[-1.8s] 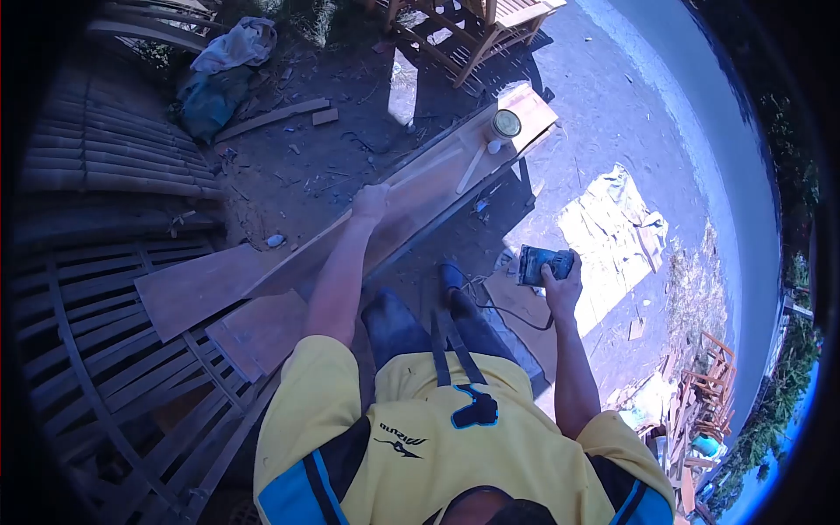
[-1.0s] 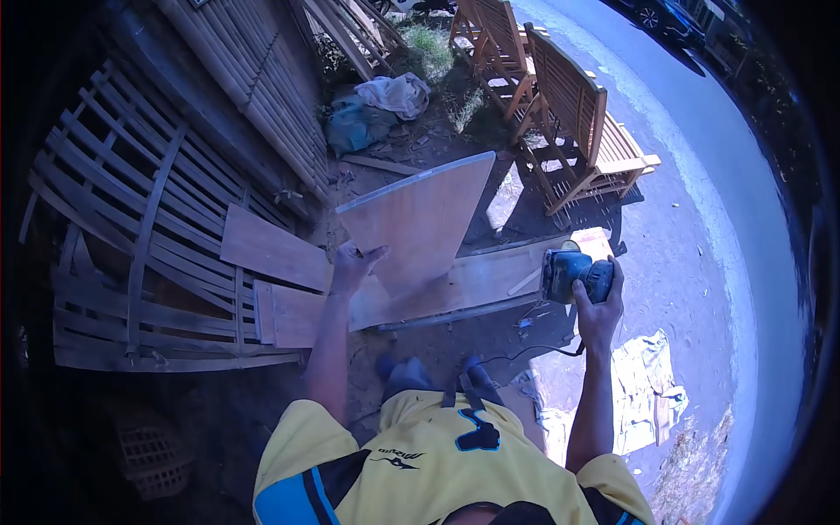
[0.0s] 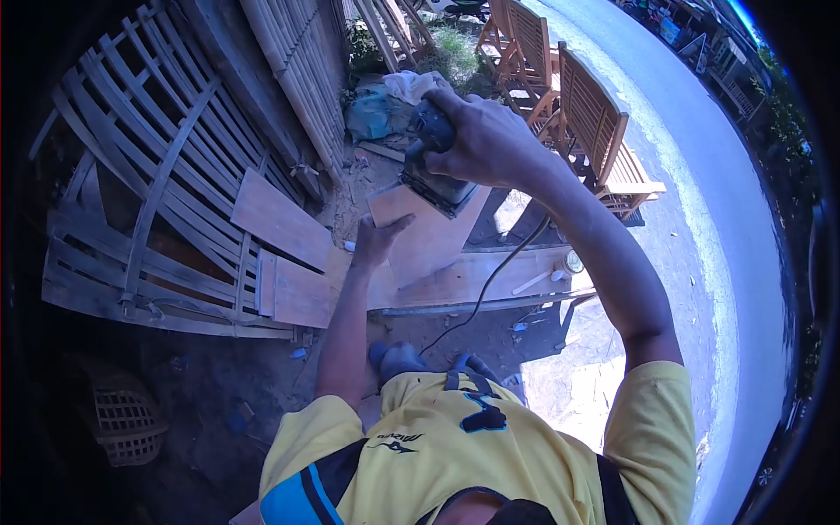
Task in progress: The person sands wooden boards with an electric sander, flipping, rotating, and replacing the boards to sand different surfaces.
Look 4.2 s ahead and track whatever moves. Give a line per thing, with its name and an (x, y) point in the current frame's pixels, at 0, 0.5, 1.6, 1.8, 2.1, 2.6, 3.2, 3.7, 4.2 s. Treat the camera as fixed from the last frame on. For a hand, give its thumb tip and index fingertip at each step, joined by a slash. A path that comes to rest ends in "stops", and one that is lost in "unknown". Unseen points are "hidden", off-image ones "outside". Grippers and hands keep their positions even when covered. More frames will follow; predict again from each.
wooden board: (427, 236) (444, 212) (349, 265) (347, 268) (346, 266) (322, 257) (321, 268) (346, 254) (342, 270)
blue electric sander: (436, 157) (574, 219) (423, 247) (442, 249) (457, 251) (388, 234) (385, 240) (519, 319) (540, 339)
left hand: (411, 217)/(405, 208) (415, 177)/(404, 152) (281, 258)/(275, 251) (260, 270)/(256, 263) (261, 267)/(253, 266) (283, 257)/(269, 250) (287, 264)/(271, 250) (287, 230)/(271, 207) (305, 243)/(304, 226)
right hand: (433, 158)/(434, 99) (580, 213)/(596, 198) (431, 245)/(444, 223) (448, 244)/(461, 230) (461, 241)/(473, 235) (397, 227)/(403, 197) (392, 233)/(397, 197) (522, 312)/(536, 298) (546, 334)/(561, 326)

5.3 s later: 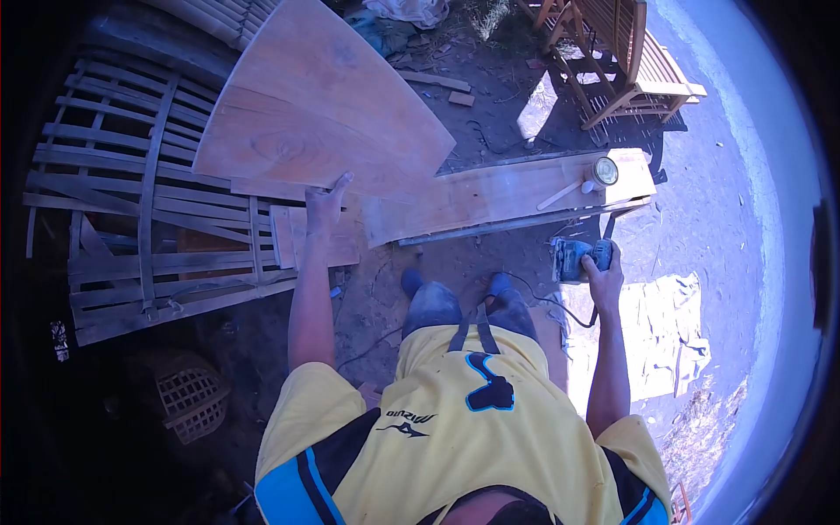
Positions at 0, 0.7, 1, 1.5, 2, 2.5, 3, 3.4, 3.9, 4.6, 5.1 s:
wooden board: (322, 112) (393, 154) (370, 178) (381, 193) (370, 180) (379, 175) (403, 190) (396, 157) (395, 153) (362, 174) (406, 212)
blue electric sander: (580, 260) (553, 142) (368, 82) (222, 204) (340, 147) (323, 125) (293, 129) (398, 66) (406, 46) (511, 244) (540, 225)
left hand: (350, 173)/(347, 171) (354, 168)/(349, 162) (347, 185)/(344, 177) (349, 181)/(334, 159) (344, 191)/(345, 166) (351, 186)/(350, 162) (365, 182)/(362, 155) (367, 180)/(364, 158) (367, 174)/(362, 153) (274, 180)/(277, 176) (327, 252)/(332, 248)
right hand: (587, 257)/(608, 239) (565, 154)/(600, 85) (371, 75)/outside (220, 205)/(197, 144) (352, 169)/(377, 118) (340, 150)/(356, 89) (313, 160)/(284, 79) (405, 84)/(445, 28) (410, 61)/(453, 15) (516, 242)/(536, 232) (541, 225)/(562, 210)

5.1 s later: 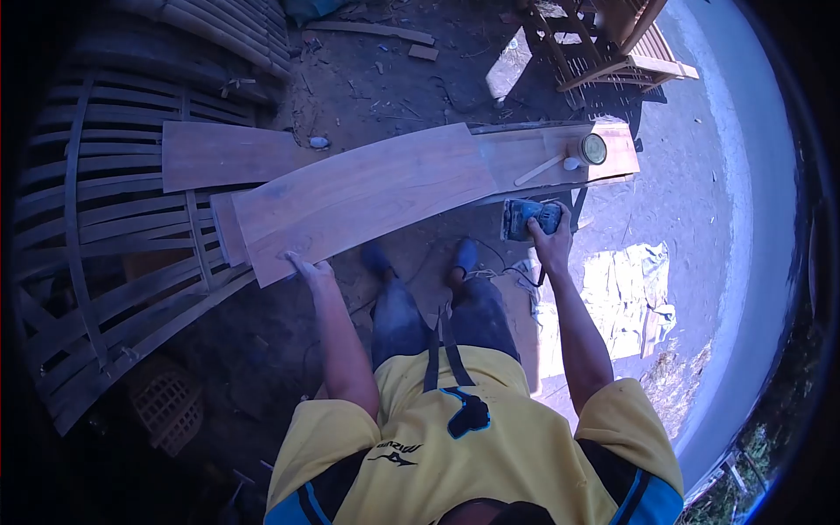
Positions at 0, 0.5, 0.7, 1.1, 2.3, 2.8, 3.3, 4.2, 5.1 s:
wooden board: (367, 194) (376, 206) (380, 210) (384, 210) (369, 211) (373, 208) (389, 205) (388, 204) (399, 192)
blue electric sander: (530, 219) (438, 171) (367, 191) (383, 168) (345, 179) (347, 216) (430, 201) (442, 150) (468, 132)
left hand: (280, 253)/(285, 245) (323, 255)/(328, 251) (330, 256)/(336, 253) (327, 260)/(334, 258) (313, 266)/(317, 269) (305, 264)/(316, 268) (310, 255)/(316, 267) (310, 255)/(315, 267) (388, 242)/(378, 210)
right hand: (532, 220)/(556, 202) (434, 171)/(452, 149) (367, 203)/(374, 173) (383, 176)/(391, 146) (343, 182)/(351, 153) (345, 228)/(353, 198) (430, 215)/(440, 185) (438, 153)/(459, 130) (464, 135)/(482, 111)

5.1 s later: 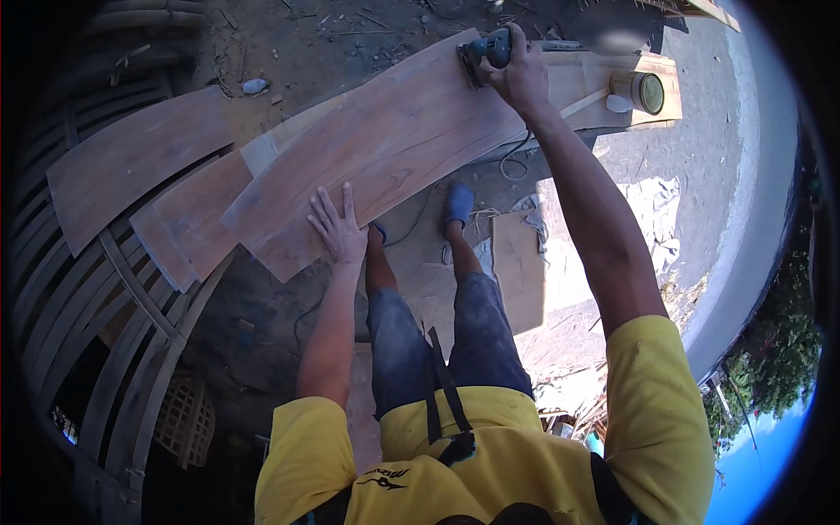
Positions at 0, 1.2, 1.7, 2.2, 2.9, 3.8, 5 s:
wooden board: (374, 147) (333, 104) (398, 122) (379, 131) (378, 136) (344, 160) (364, 145)
blue electric sander: (484, 55) (587, 254) (572, 240) (489, 115) (458, 43) (311, 128) (307, 196)
left hand: (370, 220)/(347, 183) (245, 168)/(233, 167) (293, 112)/(278, 143) (342, 139)/(321, 119) (353, 154)/(326, 128) (291, 222)/(253, 228) (272, 254)/(288, 246)
right hand: (478, 60)/(508, 23) (589, 260)/(617, 246) (569, 249)/(602, 228) (481, 125)/(515, 89) (452, 48)/(485, 12) (307, 142)/(315, 91) (313, 221)/(300, 176)

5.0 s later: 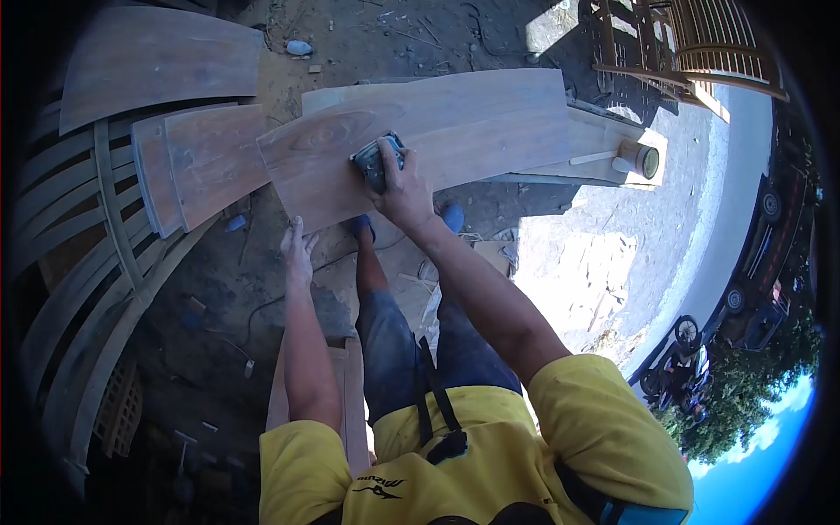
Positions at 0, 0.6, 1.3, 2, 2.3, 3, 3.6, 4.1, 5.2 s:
wooden board: (420, 138) (416, 137) (413, 138) (390, 140) (390, 140) (397, 144) (403, 137) (415, 137) (428, 152)
blue electric sander: (378, 161) (556, 150) (362, 173) (248, 137) (287, 207) (308, 217) (488, 154) (542, 140) (550, 196)
left hand: (290, 217)/(301, 216) (302, 215)/(304, 217) (303, 218)/(303, 215) (307, 220)/(306, 215) (253, 252)/(301, 216) (256, 255)/(304, 221) (302, 203)/(303, 210) (286, 179)/(289, 197) (281, 216)/(278, 200)
right hand: (371, 189)/(383, 139) (554, 152)/(585, 133) (363, 204)/(361, 150) (251, 158)/(239, 111) (304, 234)/(263, 202) (326, 246)/(284, 218) (488, 161)/(511, 125) (540, 143)/(571, 126) (550, 206)/(579, 173)

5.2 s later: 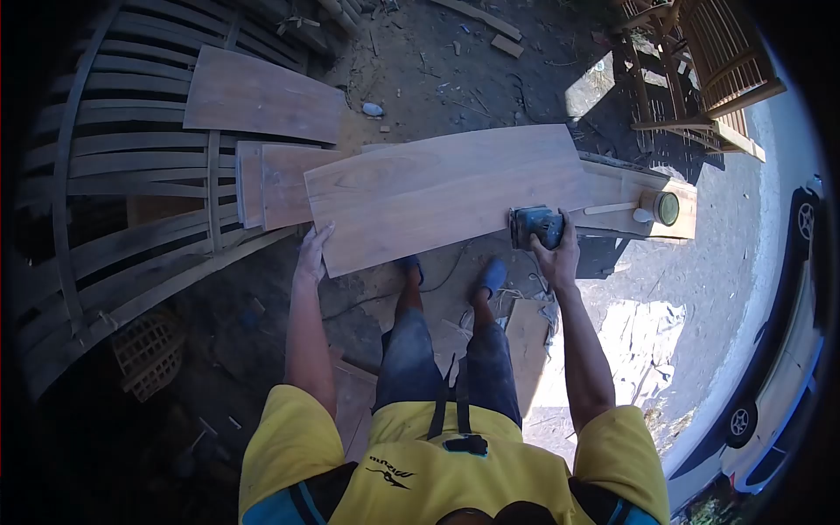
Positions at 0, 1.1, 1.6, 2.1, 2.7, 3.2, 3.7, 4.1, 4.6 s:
wooden board: (444, 194) (484, 265) (481, 367) (403, 238) (458, 397) (489, 434) (480, 430) (443, 469) (179, 452)
blue electric sander: (535, 228) (607, 291) (617, 347) (604, 341) (590, 359) (588, 362) (597, 338) (585, 346) (596, 348)
left hand: (330, 223)/(332, 215) (361, 285)/(354, 211) (301, 356)/(339, 91) (303, 13)/(221, 0) (376, 385)/(250, 334) (478, 484)/(497, 459) (475, 482)/(493, 460) (408, 482)/(397, 446) (123, 472)/(101, 433)
right hand: (535, 237)/(562, 207) (611, 296)/(639, 266) (619, 350)/(643, 334) (605, 344)/(631, 324) (587, 364)/(612, 342) (587, 365)/(614, 344) (588, 349)/(615, 326) (584, 351)/(611, 328) (590, 356)/(615, 337)

